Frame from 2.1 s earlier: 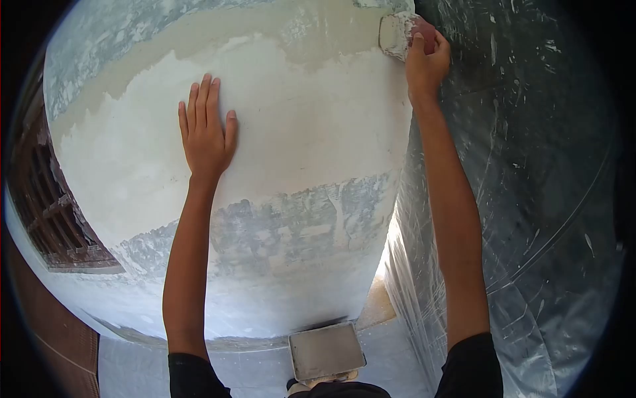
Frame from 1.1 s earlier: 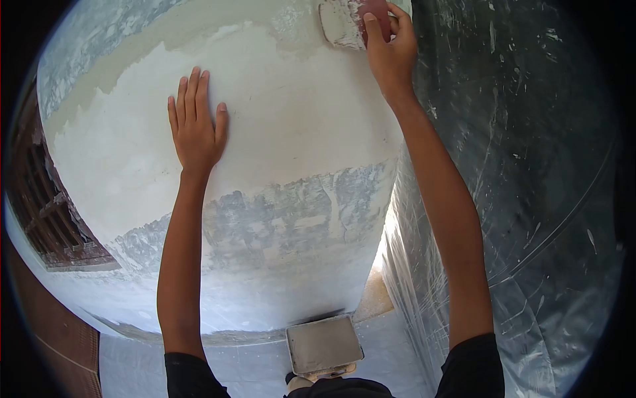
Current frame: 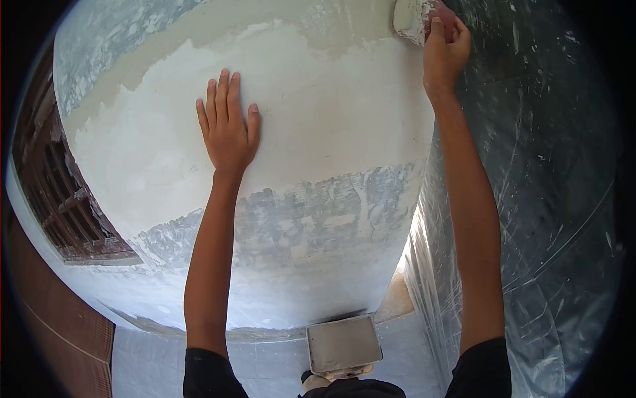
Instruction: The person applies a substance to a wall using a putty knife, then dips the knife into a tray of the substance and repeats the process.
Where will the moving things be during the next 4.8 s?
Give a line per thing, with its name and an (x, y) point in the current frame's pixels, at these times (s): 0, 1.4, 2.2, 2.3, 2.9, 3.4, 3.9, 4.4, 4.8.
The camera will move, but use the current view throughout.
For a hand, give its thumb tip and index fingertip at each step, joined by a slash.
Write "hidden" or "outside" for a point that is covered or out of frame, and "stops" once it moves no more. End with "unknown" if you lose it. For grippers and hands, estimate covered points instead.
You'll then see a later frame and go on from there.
red plaster-covered putty knife: (422, 21) (376, 12) (380, 23) (417, 29) (430, 33) (421, 36) (376, 31) (325, 27) (408, 19)
left hand: (250, 106)/(237, 75) (248, 109)/(235, 78) (248, 110)/(235, 80) (248, 110)/(236, 80) (247, 111)/(234, 80) (247, 112)/(233, 82) (248, 116)/(235, 85) stops
right hand: (438, 21)/(444, 19) (387, 1)/outside (389, 18)/(401, 9) (427, 24)/(441, 22) (435, 30)/(446, 28) (426, 32)/(438, 27) (385, 28)/(398, 17) (337, 21)/(349, 4) (427, 18)/(438, 17)

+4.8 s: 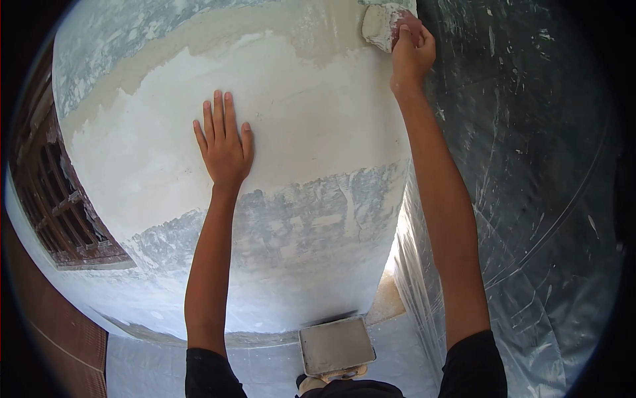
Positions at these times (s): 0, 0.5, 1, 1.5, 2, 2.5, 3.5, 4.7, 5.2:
red plaster-covered putty knife: (391, 28) (394, 20) (337, 26) (328, 40) (386, 36) (412, 52) (406, 89) (332, 342) (322, 360)
left hand: (242, 124)/(228, 95) (241, 125)/(228, 95) (242, 125)/(229, 96) (242, 126)/(229, 96) (242, 127)/(229, 97) (243, 127)/(229, 97) (241, 134)/(227, 102) (289, 345)/(287, 337) (301, 373)/(298, 366)
right hand: (408, 26)/(419, 25) (405, 17)/(417, 15) (346, 22)/(360, 12) (346, 34)/(356, 21) (401, 36)/(410, 30) (422, 47)/(430, 48) (417, 87)/(425, 85) (337, 338)/(340, 334) (328, 358)/(324, 354)

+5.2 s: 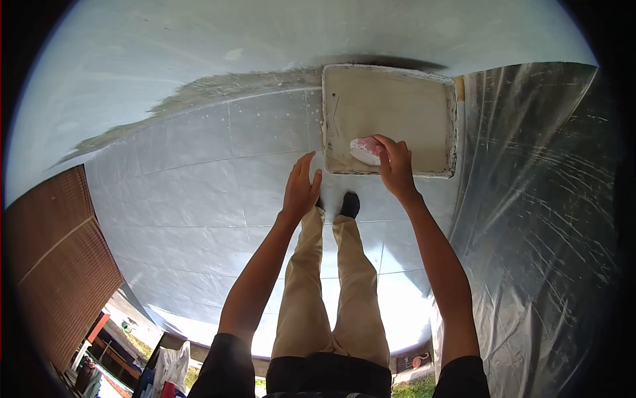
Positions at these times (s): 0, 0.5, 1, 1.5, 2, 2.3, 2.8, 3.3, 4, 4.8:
red plaster-covered putty knife: (368, 150) (355, 155) (354, 158) (360, 156) (394, 149) (505, 111) hidden hidden hidden hidden
right hand: (381, 149)/(374, 137) (370, 157)/(357, 147) (367, 159)/(352, 149) (373, 150)/(356, 140) (404, 135)/(395, 127) (549, 126)/(513, 80) unknown

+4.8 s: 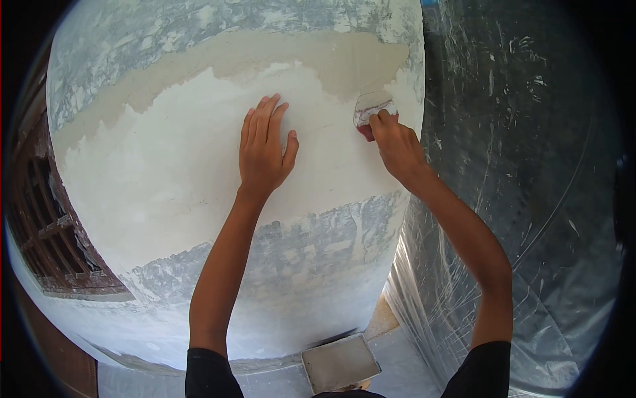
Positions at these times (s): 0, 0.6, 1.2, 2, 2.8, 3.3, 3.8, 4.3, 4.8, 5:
red plaster-covered putty knife: (375, 114) (371, 135) (389, 90) (416, 84) (399, 92) (412, 91) (408, 94) (413, 84) (402, 80) (422, 83)
right hand: (385, 141)/(378, 128) (385, 147)/(382, 136) (403, 83)/(407, 71) (427, 81)/(432, 74) (409, 89)/(416, 81) (419, 88)/(427, 80) (419, 92)/(425, 83) (418, 80)/(424, 71) (418, 79)/(424, 69) (428, 82)/(435, 75)

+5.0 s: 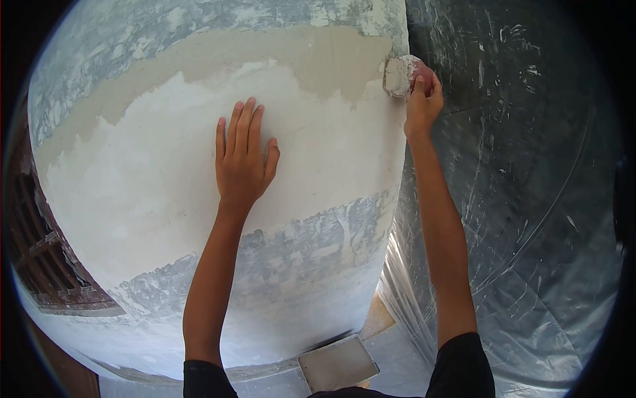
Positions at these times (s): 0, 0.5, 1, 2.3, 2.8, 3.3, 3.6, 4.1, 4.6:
red plaster-covered putty knife: (407, 77) (401, 81) (395, 86) (408, 86) (396, 85) (397, 81) (397, 79) (361, 84) (392, 79)

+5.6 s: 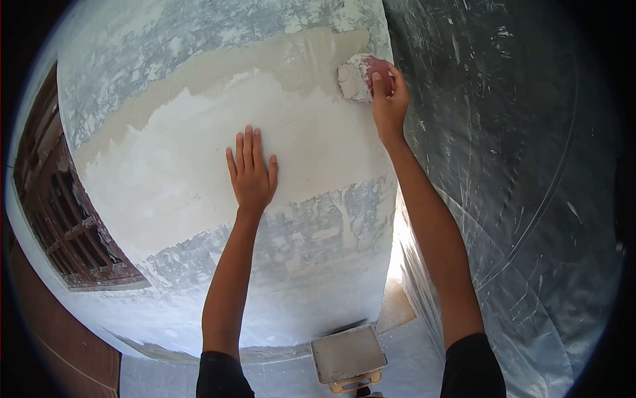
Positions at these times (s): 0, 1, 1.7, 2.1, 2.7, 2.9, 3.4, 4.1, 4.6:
red plaster-covered putty knife: (365, 78) (343, 278) (342, 364) (346, 369) (340, 372) (340, 373) (341, 372) (347, 360) (330, 300)
left hand: (269, 157)/(256, 131) (276, 297)/(274, 285) (312, 377)/(309, 371) (319, 381)/(314, 375) stops
right hand: (375, 77)/(382, 66) (350, 275)/(354, 267) (346, 362)/(346, 358) (350, 368)/(350, 364) (347, 371)/(341, 369) (348, 371)/(340, 370) (350, 369)/(340, 368) (348, 354)/(347, 354) (341, 304)/(336, 298)

